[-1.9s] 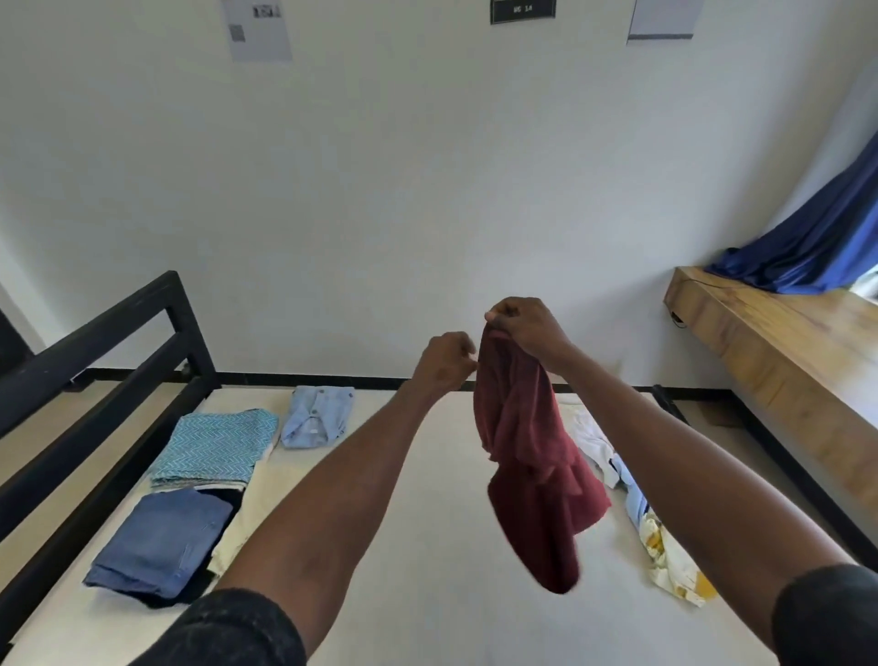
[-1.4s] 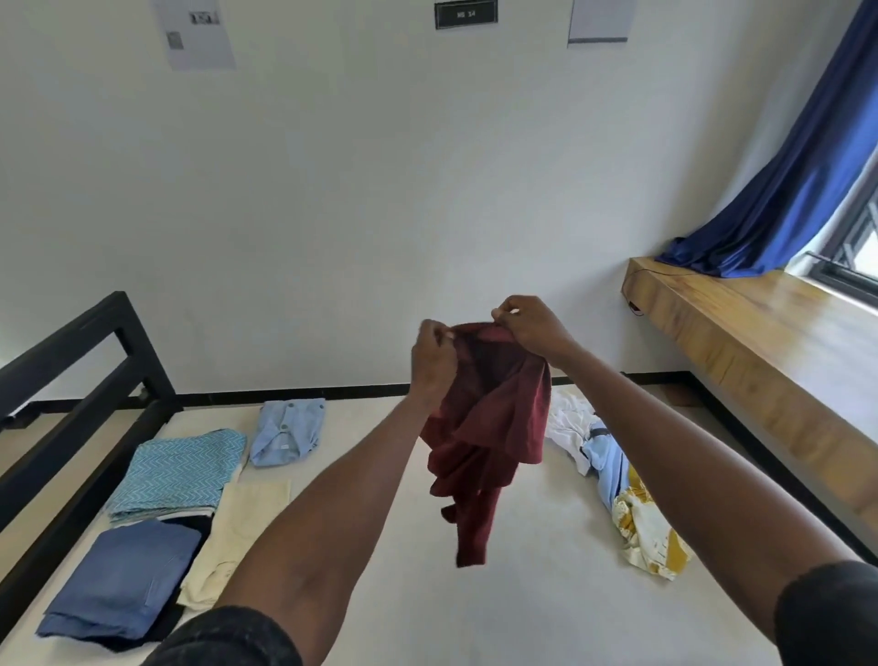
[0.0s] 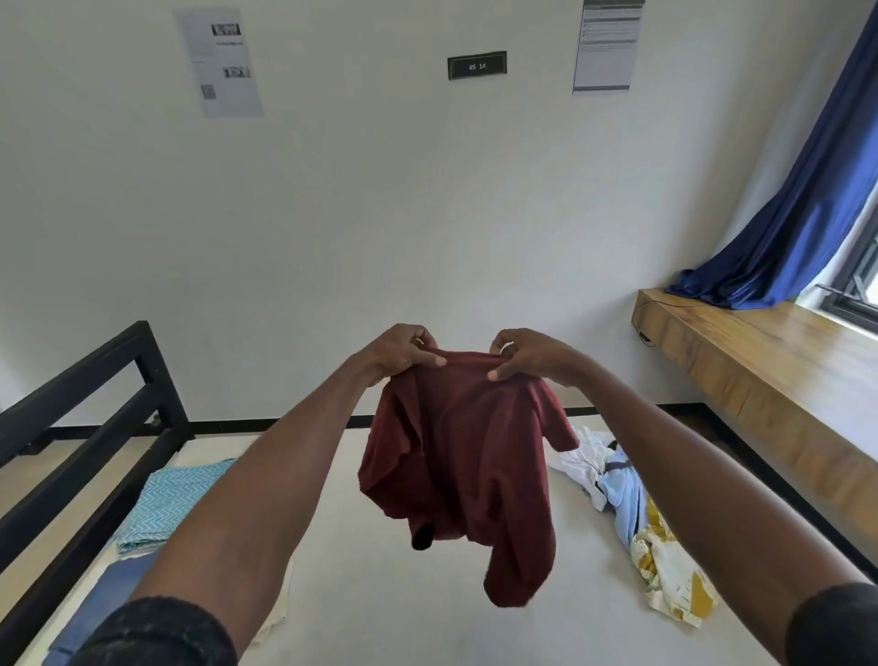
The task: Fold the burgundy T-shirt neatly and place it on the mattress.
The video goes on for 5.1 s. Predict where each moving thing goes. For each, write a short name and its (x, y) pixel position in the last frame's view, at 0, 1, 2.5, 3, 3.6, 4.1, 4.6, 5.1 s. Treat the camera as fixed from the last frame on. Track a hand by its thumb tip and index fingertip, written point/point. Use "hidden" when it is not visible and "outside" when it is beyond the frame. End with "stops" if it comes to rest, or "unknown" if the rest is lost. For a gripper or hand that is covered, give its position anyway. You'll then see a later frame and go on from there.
burgundy T-shirt: (469, 446) (440, 475) (455, 505) (433, 482) (440, 511) (412, 494) (402, 425) (386, 456)
left hand: (448, 362)/(437, 356) (393, 406)/(399, 392) (406, 395)/(424, 393) (357, 389)/(375, 386) (332, 428)/(354, 427) (331, 432)/(351, 433) (353, 408)/(348, 401) (324, 482)/(325, 477)
right hand: (489, 380)/(494, 365) (510, 443)/(505, 432) (555, 468)/(550, 447) (557, 414)/(550, 400) (533, 449)/(534, 440) (520, 426)/(509, 426) (473, 386)/(475, 393) (500, 465)/(483, 463)

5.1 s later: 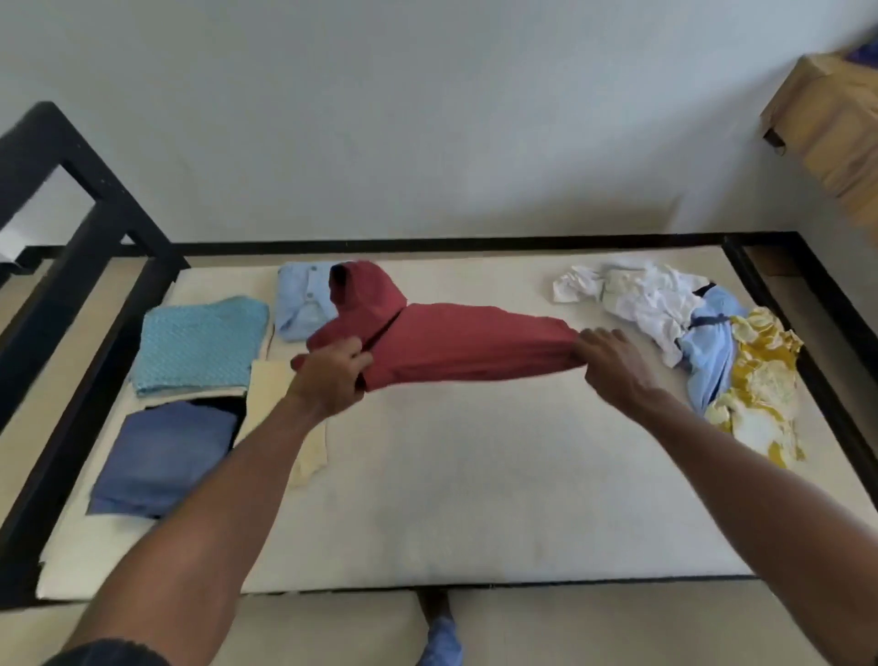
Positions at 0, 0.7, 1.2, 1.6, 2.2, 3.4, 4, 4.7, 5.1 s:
burgundy T-shirt: (442, 343) (459, 486) (457, 488) (461, 488) (453, 461) (459, 461) (468, 484) (461, 489) (448, 480)
left hand: (357, 378)/(358, 370) (410, 619)/(405, 616) (428, 513)/(421, 493) (398, 408)/(380, 403) (360, 358)/(356, 358) (455, 469)/(448, 448) (476, 570)/(471, 559) (388, 528)/(352, 521) (314, 533)/(299, 524)
right hand: (605, 361)/(580, 355) (572, 581)/(569, 572) (523, 513)/(507, 489) (502, 422)/(508, 404) (520, 370)/(520, 372) (536, 444)/(553, 431) (578, 577)/(584, 553) (490, 532)/(490, 520) (439, 504)/(438, 493)

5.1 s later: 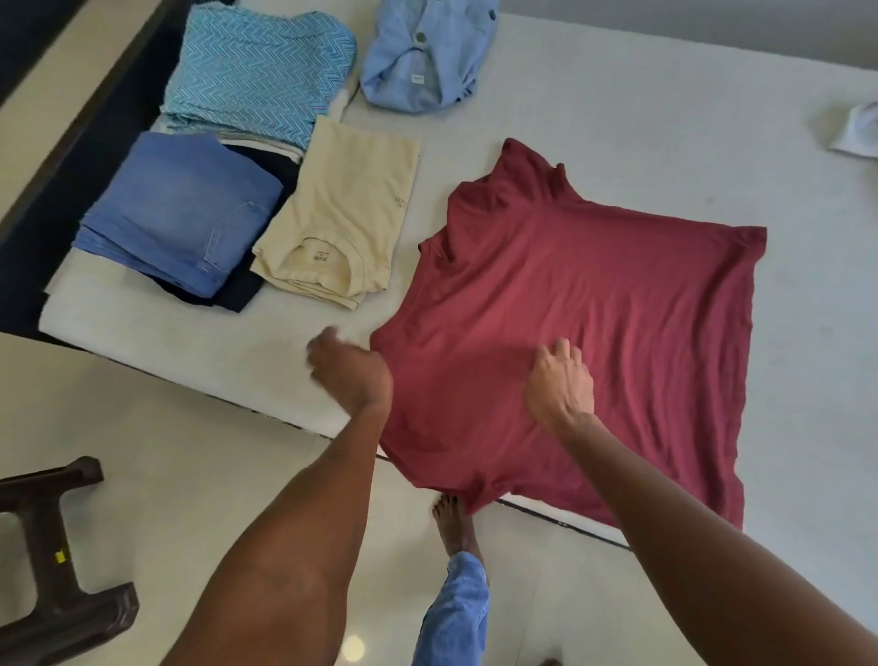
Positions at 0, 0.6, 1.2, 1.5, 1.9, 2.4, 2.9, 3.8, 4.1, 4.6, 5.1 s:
burgundy T-shirt: (565, 343) (566, 350) (587, 336) (600, 276) (599, 255) (598, 252) (604, 275) (617, 285) (644, 246) (617, 217) (616, 210)
left hand: (350, 345)/(333, 326) (492, 188)/(506, 168) (524, 153)/(523, 151) (552, 84)/(548, 82) (581, 194)/(562, 176) (477, 364)/(439, 381) (449, 415)/(423, 385) (471, 402)/(483, 378) (503, 255)/(523, 252) (512, 219)/(486, 211) (476, 224)/(467, 219)
right hand: (537, 372)/(538, 357) (672, 262)/(668, 252) (747, 226)/(739, 223) (777, 162)/(772, 155) (651, 249)/(671, 229) (705, 413)/(728, 440) (758, 471)/(793, 447) (770, 491)/(746, 466) (812, 378)/(803, 377) (679, 302)/(674, 290) (571, 212)/(572, 215)

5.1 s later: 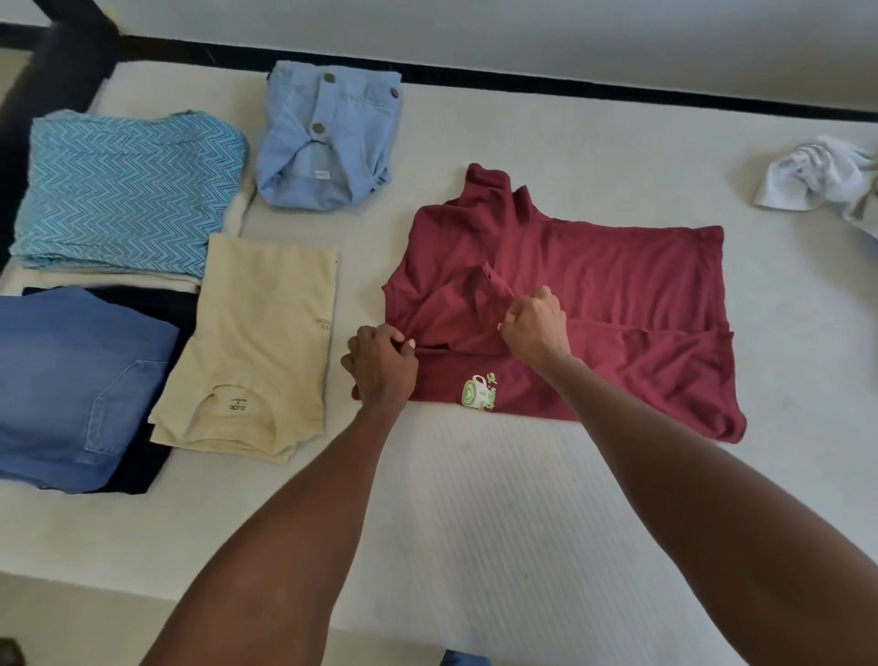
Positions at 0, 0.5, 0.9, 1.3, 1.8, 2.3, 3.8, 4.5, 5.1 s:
burgundy T-shirt: (556, 316) (536, 312) (539, 305) (538, 308) (547, 319) (543, 320) (554, 332) (550, 318) (541, 321)
left hand: (408, 344)/(398, 338) (400, 303)/(402, 302) (395, 313)/(378, 319) (367, 354)/(361, 370) (361, 394)/(354, 395) (352, 407)/(341, 393) (402, 409)/(370, 391) (388, 313)/(433, 339) (423, 361)/(414, 342)
right hand: (508, 321)/(510, 321) (486, 260)/(490, 262) (560, 311)/(576, 295) (581, 425)/(591, 408) (666, 416)/(696, 412) (756, 457)/(762, 455) (569, 382)/(569, 346) (494, 337)/(486, 327) (543, 418)/(538, 396)

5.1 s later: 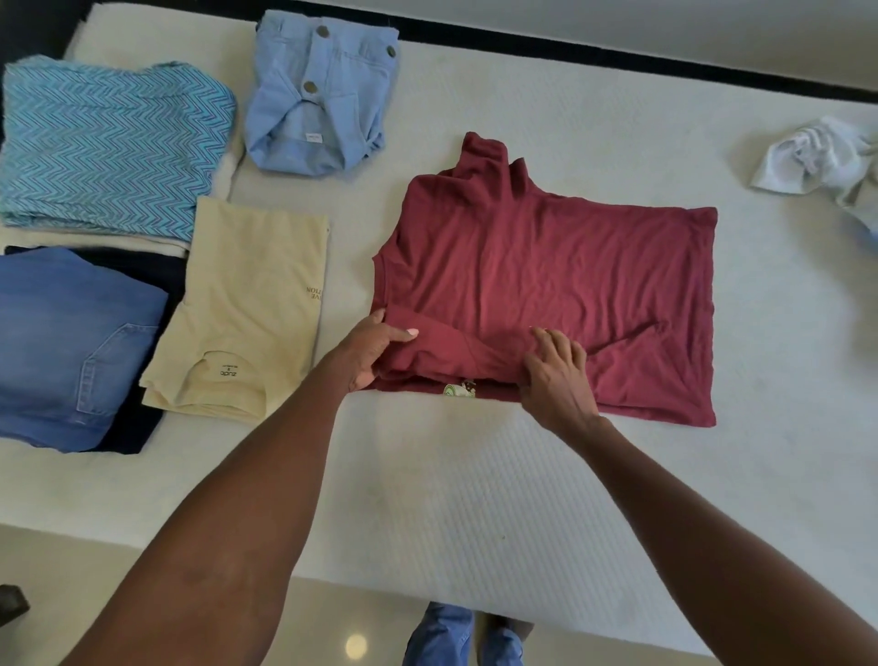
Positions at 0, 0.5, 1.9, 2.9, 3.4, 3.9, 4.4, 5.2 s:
burgundy T-shirt: (539, 299) (537, 287) (559, 288) (554, 304) (553, 315) (545, 309) (550, 301) (561, 303)
left hand: (419, 335)/(411, 315) (450, 286)/(415, 258) (491, 378)/(500, 361) (446, 363)/(448, 372) (419, 390)/(390, 377) (449, 342)/(433, 340) (433, 284)/(435, 277) (421, 299)/(423, 310)
right hand: (535, 394)/(531, 373) (605, 307)/(604, 292) (714, 382)/(716, 379) (712, 401)/(724, 415) (671, 405)/(663, 361) (617, 366)/(607, 341) (520, 300)/(517, 310) (504, 320)/(494, 307)

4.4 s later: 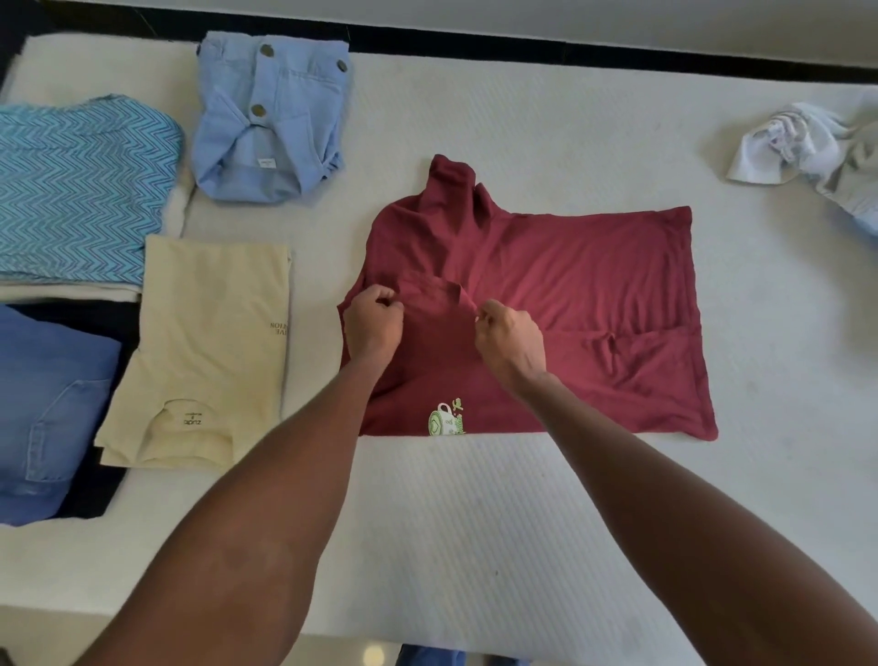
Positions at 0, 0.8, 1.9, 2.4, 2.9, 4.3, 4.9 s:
burgundy T-shirt: (521, 316) (533, 317) (519, 319) (516, 320) (514, 322) (535, 353) (538, 358)
left hand: (398, 306)/(400, 299) (386, 325)/(389, 336) (381, 351)/(390, 375) (407, 380)/(388, 335) (400, 385)/(396, 369) (488, 340)/(496, 333) (450, 354)/(457, 347)
right hand: (490, 318)/(487, 328) (476, 339)/(464, 326) (503, 385)/(499, 390) (481, 389)/(478, 388) (526, 358)/(521, 338) (718, 333)/(712, 323) (603, 327)/(593, 325)

